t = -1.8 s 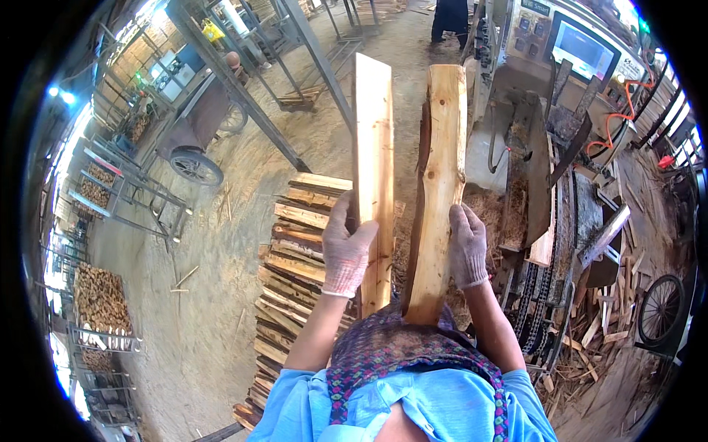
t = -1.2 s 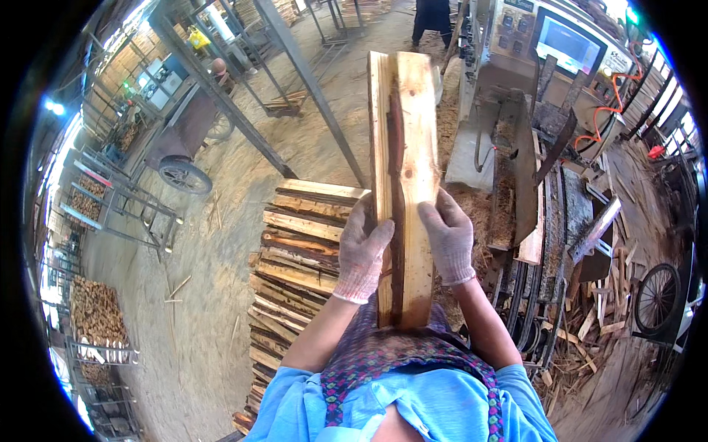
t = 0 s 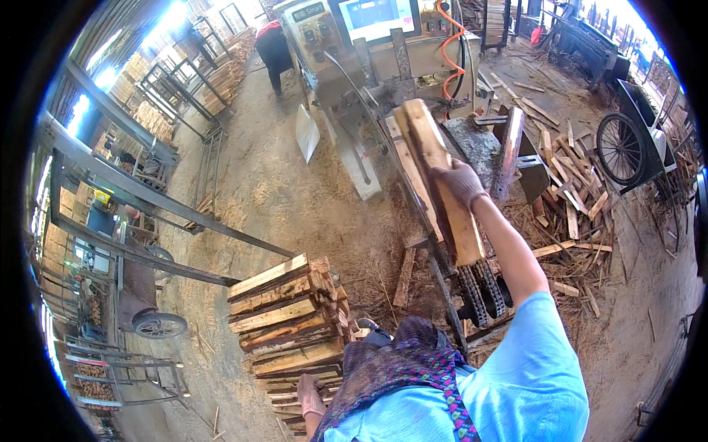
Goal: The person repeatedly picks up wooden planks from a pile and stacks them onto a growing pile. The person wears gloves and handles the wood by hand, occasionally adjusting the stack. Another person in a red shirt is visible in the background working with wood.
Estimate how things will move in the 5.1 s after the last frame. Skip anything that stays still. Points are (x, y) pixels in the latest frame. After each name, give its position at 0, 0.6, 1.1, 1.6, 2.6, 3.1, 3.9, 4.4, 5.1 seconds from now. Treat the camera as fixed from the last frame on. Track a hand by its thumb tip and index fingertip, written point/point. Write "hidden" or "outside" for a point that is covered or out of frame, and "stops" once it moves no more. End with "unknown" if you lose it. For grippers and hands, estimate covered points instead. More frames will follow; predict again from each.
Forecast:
pair of pale knotty planks: (445, 179) (430, 172) hidden hidden hidden hidden hidden hidden hidden
pair of pale planks with dark bark edges: (268, 275) (268, 275) (268, 275) (268, 275) (273, 282) (250, 285) (261, 307) (260, 288) (268, 243)
left hand: (307, 375)/(313, 379) (329, 391)/(334, 391) (325, 350)/(326, 350) (329, 365)/(331, 365) (324, 359)/(329, 358) (291, 329)/(301, 331) (277, 327)/(282, 318) (260, 304)/(278, 281) (269, 288)/(307, 262)
right hand: (433, 168)/(445, 166) (432, 184)/(441, 164) (393, 296)/(392, 271) (289, 282)/(287, 260) (291, 277)/(297, 262) (274, 277)/(274, 262) (308, 315)/(301, 309) (311, 303)/(303, 283) (315, 307)/(312, 264)

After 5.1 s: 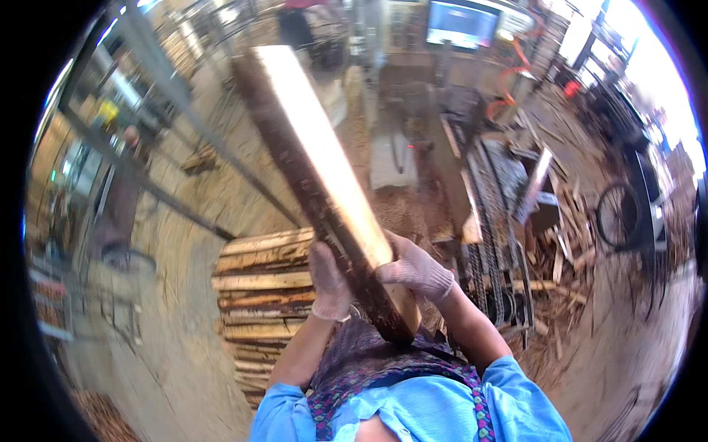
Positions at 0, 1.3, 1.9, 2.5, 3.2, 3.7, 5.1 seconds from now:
pair of pale planks with dark bark edges: (329, 197) (454, 180) hidden hidden hidden hidden hidden
bundle of mottled brown planks: (265, 259) (265, 259) (265, 259) (265, 259) (271, 265) (297, 303) (455, 247)
left hand: (315, 245)/(348, 229) (300, 395)/(306, 399) (324, 371)/(330, 373) (330, 434)/(337, 433) (300, 379)/(301, 382) (306, 310)/(325, 303) (428, 336)/(437, 294)
right hand: (375, 275)/(359, 232) (452, 179)/(469, 174) (474, 230)/(480, 213) (312, 252)/(325, 238) (307, 269)/(331, 266) (346, 337)/(358, 346) (458, 286)/(485, 252)

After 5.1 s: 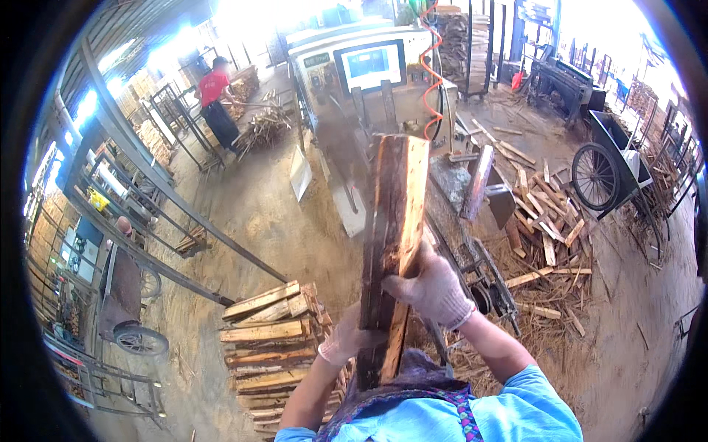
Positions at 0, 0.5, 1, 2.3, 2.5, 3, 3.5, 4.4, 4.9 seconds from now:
bundle of mottled brown planks: (393, 254) (362, 274) (426, 293) (404, 204) (426, 214) hidden hidden hidden hidden
pair of narrow bark-edged planks: (263, 331) (263, 331) (263, 331) (263, 331) (263, 331) (263, 331) (258, 333) (273, 353) (278, 334)
left hand: (386, 336)/(389, 299) (361, 325)/(367, 303) (413, 338)/(429, 306) outside outside (321, 407)/(332, 407) outside (289, 352)/(301, 349) (291, 344)/(295, 342)
right hand: (385, 280)/(412, 248) (363, 267)/(384, 252) (443, 264)/(416, 247) (397, 199)/(412, 204) (419, 192)/(426, 193) (380, 305)/(370, 280) (299, 342)/(287, 312) (333, 380)/(331, 373) (353, 373)/(350, 346)

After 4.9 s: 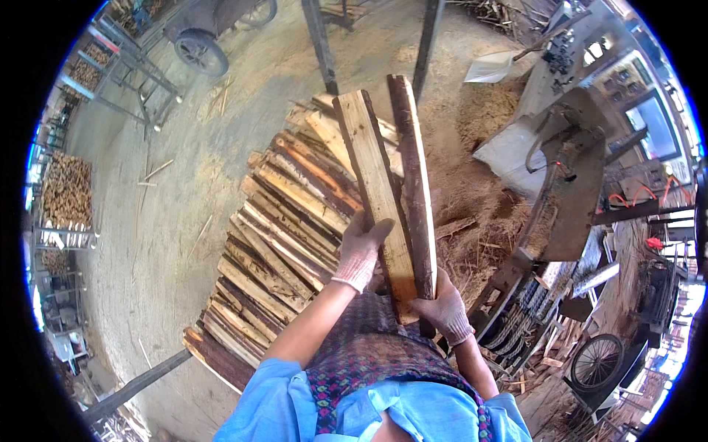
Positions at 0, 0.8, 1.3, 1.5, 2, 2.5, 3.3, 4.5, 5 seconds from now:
pair of narrow bark-edged planks: (393, 199) (592, 281) (574, 256) (555, 274) hidden hidden hidden hidden hidden
orange slab with dark bark: (319, 171) (319, 171) (319, 171) (319, 171) (319, 171) (315, 173) (455, 192) hidden hidden
bundle of yellowish bark-edged planks: (330, 138) (330, 138) (330, 138) (330, 138) (330, 138) (330, 138) (330, 138) (330, 138) (350, 159)
left hand: (389, 217)/(386, 211) (516, 289)/(521, 237) (294, 267)/(297, 268) (295, 285)/(296, 285) (313, 277)/(317, 278) (307, 276)/(310, 277) (356, 222)/(358, 225) (349, 250)/(350, 253) (343, 239)/(338, 241)
right hand: (409, 302)/(426, 270) (534, 316)/(551, 300) (576, 248)/(571, 245) (570, 228)/(566, 223) (523, 268)/(537, 254) (352, 219)/(365, 198) (461, 304)/(468, 305) (441, 272)/(450, 258) (369, 197)/(390, 170)

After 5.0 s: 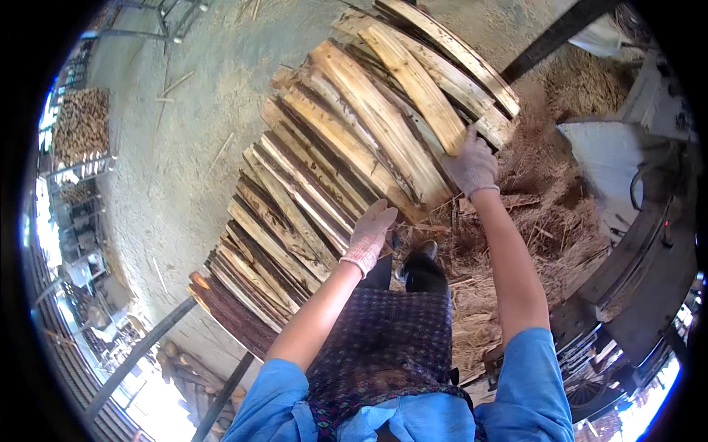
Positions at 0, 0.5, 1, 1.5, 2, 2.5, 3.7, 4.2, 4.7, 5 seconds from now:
bundle of yellowish bark-edged planks: (417, 88) (391, 124) (383, 123) (380, 151) (436, 222) (537, 294) (632, 326) (638, 286) hidden hidden
left hand: (394, 210)/(385, 203) (400, 166)/(392, 166) (404, 161)/(386, 165) (398, 169)/(376, 154) (411, 288)/(410, 245) (516, 342)/(515, 253) (356, 278)/(351, 256) (319, 312)/(311, 308) (362, 298)/(362, 286) (331, 306)/(329, 296)
right hand: (441, 155)/(476, 126) (441, 186)/(438, 181) (409, 169)/(434, 161) (415, 192)/(402, 201) (423, 272)/(437, 249) (445, 361)/(516, 319) (629, 318)/(619, 314) (632, 280)/(634, 281) (641, 333)/(646, 335) (501, 263)/(525, 240)

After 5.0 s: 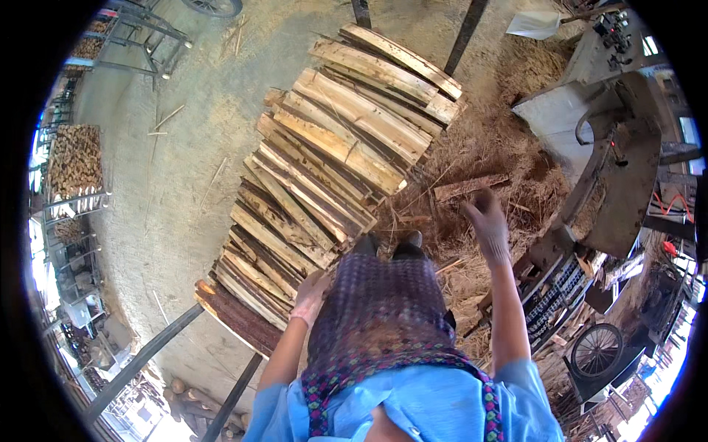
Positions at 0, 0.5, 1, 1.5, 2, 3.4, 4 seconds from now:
wide tan wooden slab: (365, 115) (353, 113) (328, 151) (417, 189) (625, 310) hidden hidden
left hand: (329, 276)/(327, 272) (310, 313)/(308, 309) (356, 175)/(337, 174) (417, 256)/(418, 231) (457, 257)/(467, 229) (342, 261)/(334, 259) (337, 207)/(326, 218)
right hand: (464, 203)/(483, 186) (395, 167)/(419, 138) (361, 223)/(376, 209) (424, 253)/(430, 233) (558, 332)/(570, 325) (456, 276)/(474, 250) (359, 234)/(383, 222)

